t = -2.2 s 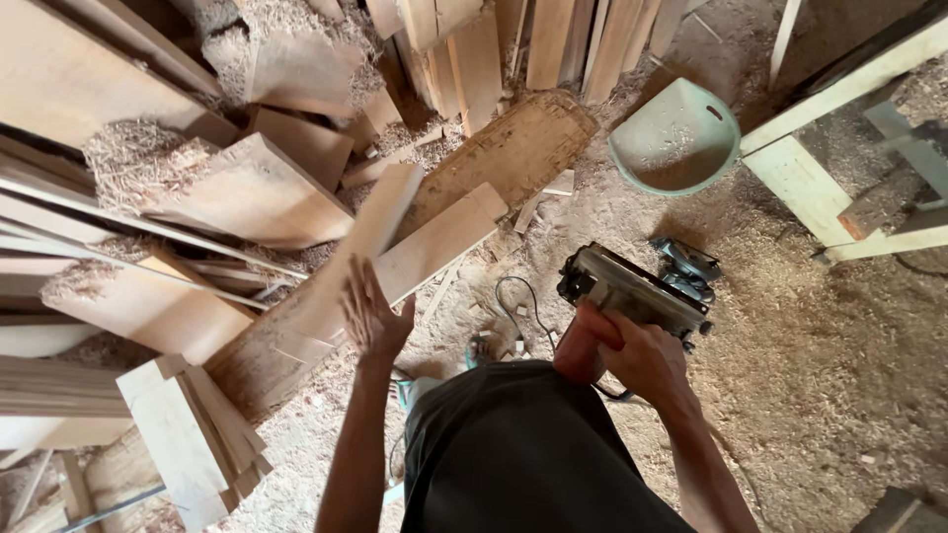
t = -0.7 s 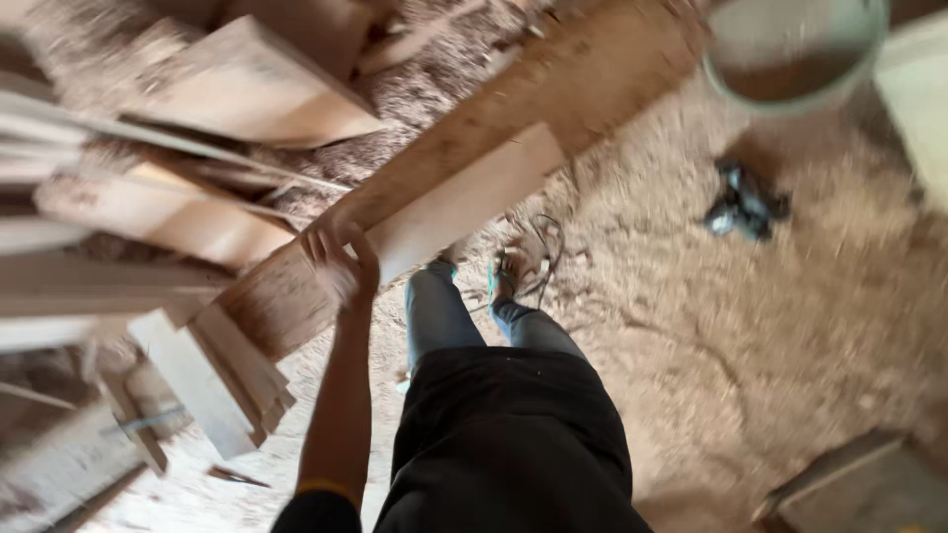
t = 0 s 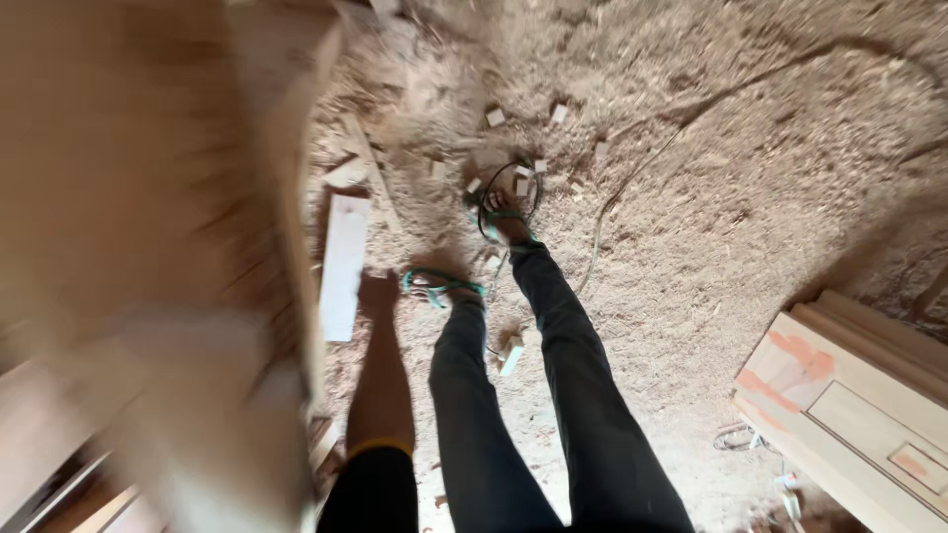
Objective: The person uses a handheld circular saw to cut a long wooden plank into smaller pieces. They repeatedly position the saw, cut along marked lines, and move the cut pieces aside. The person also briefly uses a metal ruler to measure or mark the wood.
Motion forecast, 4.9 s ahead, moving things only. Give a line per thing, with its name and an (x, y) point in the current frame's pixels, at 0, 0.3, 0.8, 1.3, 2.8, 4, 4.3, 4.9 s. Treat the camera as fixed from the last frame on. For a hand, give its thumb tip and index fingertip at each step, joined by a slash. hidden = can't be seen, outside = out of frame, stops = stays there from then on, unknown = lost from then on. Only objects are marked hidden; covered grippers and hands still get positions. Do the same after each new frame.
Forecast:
red circular saw: hidden hidden hidden hidden (319, 288) (260, 266) (257, 266) (240, 268)
paired notched wooden boards: (344, 266) (303, 260) (401, 245) (475, 350) (178, 271) (204, 251) (199, 255) (204, 248)
left hand: (396, 262)/(363, 267) (339, 274)/(279, 262) (440, 252)/(388, 217) (478, 397)/(472, 316) (246, 322)/(125, 306) (247, 315)/(153, 281) (247, 324)/(152, 286) (245, 325)/(153, 283)
right hand: (488, 221)/(489, 200) (490, 218)/(491, 198) (476, 214)/(476, 192) (485, 271)/(479, 242) (363, 324)/(334, 275) (331, 296)/(302, 280) (325, 295)/(296, 279) (315, 298)/(283, 287)

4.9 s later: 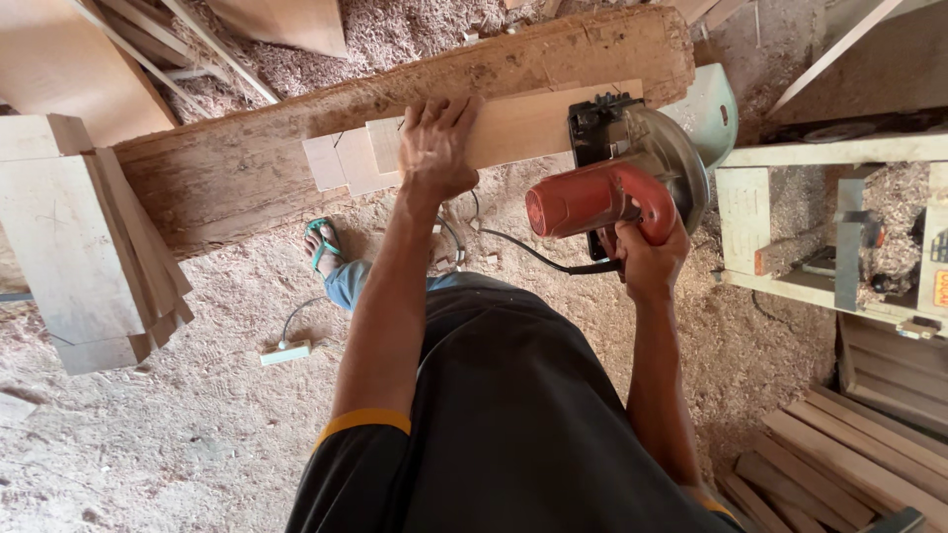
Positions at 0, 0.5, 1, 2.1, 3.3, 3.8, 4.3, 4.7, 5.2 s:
red circular saw: (622, 179) (604, 178) (646, 261) (654, 255) (589, 250) (479, 288) (442, 298) (458, 341) (525, 338)
saw guide with metal rod and wooden crossbar: (13, 298) (13, 298) (13, 298) (13, 298) (13, 298) outside outside (178, 166) (418, 170)
paired notched wooden boards: (504, 126) (504, 124) (496, 107) (457, 166) (464, 103) stops
left hand: (460, 170)/(473, 99) (460, 164)/(469, 100) (462, 159)/(460, 82) (425, 206)/(434, 147) (142, 333)/(147, 326) outside outside (291, 176)/(304, 157) (415, 178)/(434, 167)
right hand: (620, 220)/(631, 205) (596, 235)/(606, 213) (639, 291)/(655, 272) (634, 285)/(650, 256) (574, 262)/(571, 215) (463, 312)/(460, 263) (428, 376)/(389, 336) (466, 414)/(420, 405) (525, 412)/(487, 402)

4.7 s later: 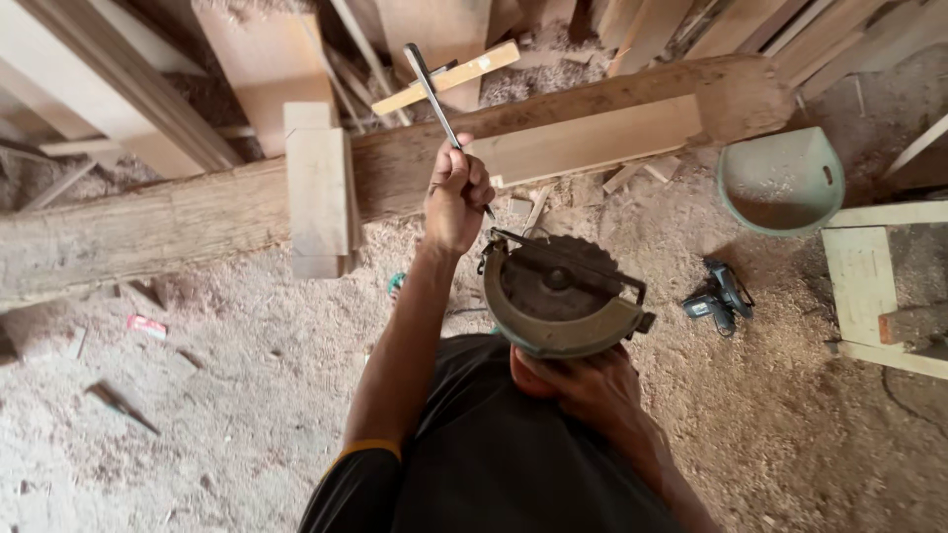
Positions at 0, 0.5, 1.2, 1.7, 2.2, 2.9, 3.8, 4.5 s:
red circular saw: (560, 301) (619, 311) (649, 310) (646, 320) (659, 319) (672, 396) (661, 444) (669, 409)
saw guide with metal rod and wooden crossbar: (438, 86) (536, 96) (644, 159) (656, 187) (644, 193) (694, 319) (694, 395) (673, 327)
paired notched wooden boards: (585, 142) (585, 142) (585, 142) (585, 142) (585, 142) (563, 150) (450, 144) (443, 166)
left hand: (455, 152)/(467, 140) (542, 166)/(558, 158) (610, 219)/(613, 220) (643, 213)/(631, 204) (631, 217)/(625, 205) (496, 202)/(496, 132) (482, 237)/(429, 210) (461, 394)/(456, 385)
right hand: (558, 374)/(522, 349) (612, 387)/(581, 361) (628, 378)/(611, 346) (620, 374)/(614, 342) (624, 374)/(618, 338) (653, 415)/(669, 382) (633, 456)/(660, 427) (641, 434)/(648, 394)

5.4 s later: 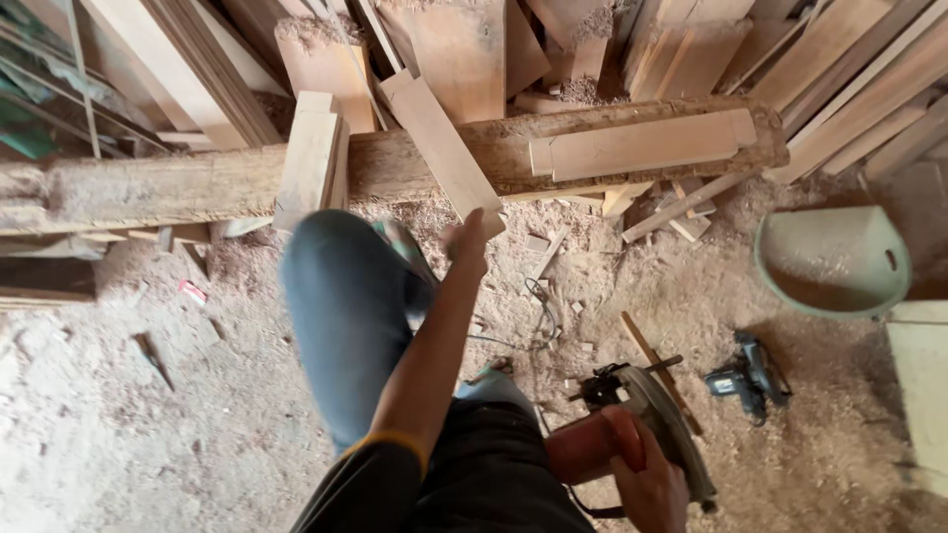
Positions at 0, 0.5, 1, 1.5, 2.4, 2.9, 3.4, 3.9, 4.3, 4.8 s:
red circular saw: (630, 438) (633, 440) (610, 431) (606, 395) (591, 339) (589, 337) (605, 330) (598, 330) (598, 342) (583, 368)
saw guide with metal rod and wooden crossbar: (659, 367) (668, 382) (639, 368) (631, 321) (606, 261) (591, 265) (586, 255) (581, 257) (568, 258) (559, 271)
paired notched wooden boards: (441, 151) (449, 155) (444, 159) (453, 167) stops
left hand: (479, 210)/(472, 223) (489, 217)/(483, 231) (510, 227)/(504, 231) (500, 236)/(498, 250) (522, 306)/(518, 304) (526, 315)/(510, 315) (519, 320)/(490, 323) (530, 328)/(511, 308) (517, 331)/(507, 327) (509, 334)/(515, 318)
right hand: (617, 460)/(632, 414) (625, 466)/(641, 426) (603, 457)/(618, 414) (603, 432)/(620, 399) (591, 386)/(609, 355) (571, 387)/(587, 352) (575, 388)/(588, 349) (563, 390)/(571, 350) (567, 418)/(568, 378) (528, 436)/(511, 402)

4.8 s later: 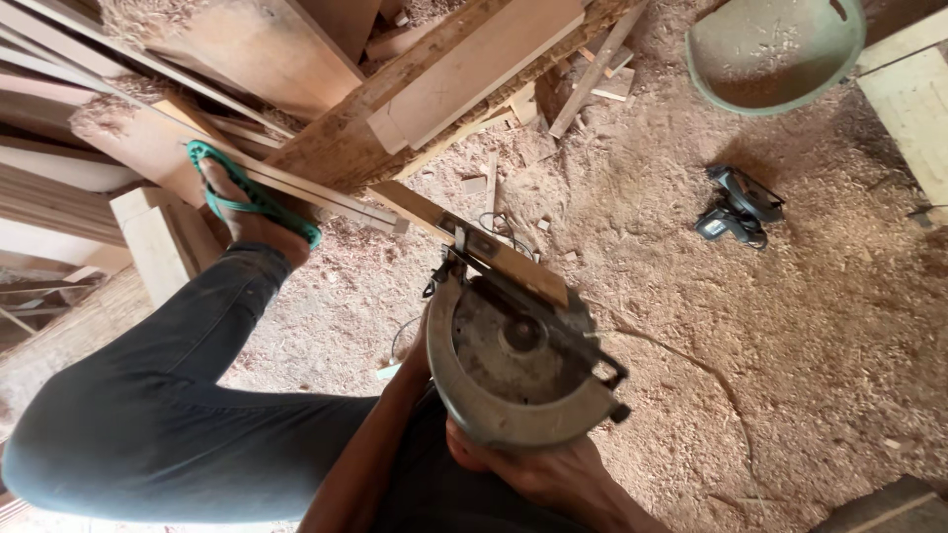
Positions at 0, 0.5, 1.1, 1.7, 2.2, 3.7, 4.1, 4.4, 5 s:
red circular saw: (518, 352) (525, 378) (547, 352) (542, 340) (542, 338) (562, 335) (559, 335) (552, 337) (567, 341)
saw guide with metal rod and wooden crossbar: (467, 241) (483, 246) (506, 247) (501, 241) (497, 245) (533, 257) (537, 259) (531, 257) (542, 263)
paired notched wooden boards: (304, 190) (304, 190) (304, 190) (304, 190) (304, 190) (310, 195) (333, 213) (345, 208) (306, 200)
left hand: (461, 317)/(462, 294) (476, 331)/(469, 295) (506, 205)/(486, 233) (495, 203)/(477, 225) (481, 204)/(477, 217) (390, 208)/(402, 207) (419, 217)/(403, 240) (424, 222)/(417, 232) (414, 213)/(386, 226)
right hand: (490, 452)/(455, 432) (477, 469)/(462, 439) (532, 448)/(492, 423) (523, 435)/(488, 413) (521, 428)/(489, 408) (560, 395)/(542, 354) (562, 388)/(546, 345) (556, 389)/(544, 349) (569, 385)/(564, 341)

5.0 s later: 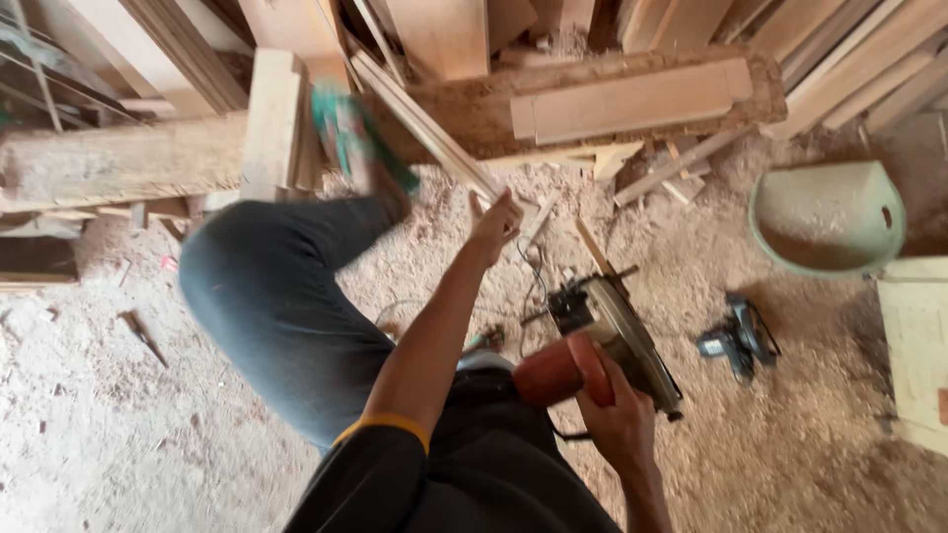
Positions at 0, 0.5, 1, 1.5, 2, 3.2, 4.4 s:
red circular saw: (600, 348) (606, 368) (601, 349) (601, 332) (567, 292) (565, 235) (569, 225)
saw guide with metal rod and wooden crossbar: (609, 274) (617, 295) (611, 277) (608, 259) (566, 213) (544, 193) (534, 185)
paired notched wooden boards: (432, 133) (420, 130) (431, 136) (433, 134) (431, 130) (465, 138) (465, 138)
left hand: (508, 190)/(468, 194) (495, 188)/(489, 198) (497, 186)/(503, 202) (497, 189)/(498, 201) (499, 191)/(487, 203) (493, 250)/(482, 254) (489, 249)/(488, 252)
right hand: (584, 386)/(597, 347) (592, 404)/(605, 362) (576, 387)/(596, 348) (580, 377)/(593, 338) (563, 346)/(575, 306) (553, 294)/(559, 249) (546, 284)/(554, 244)

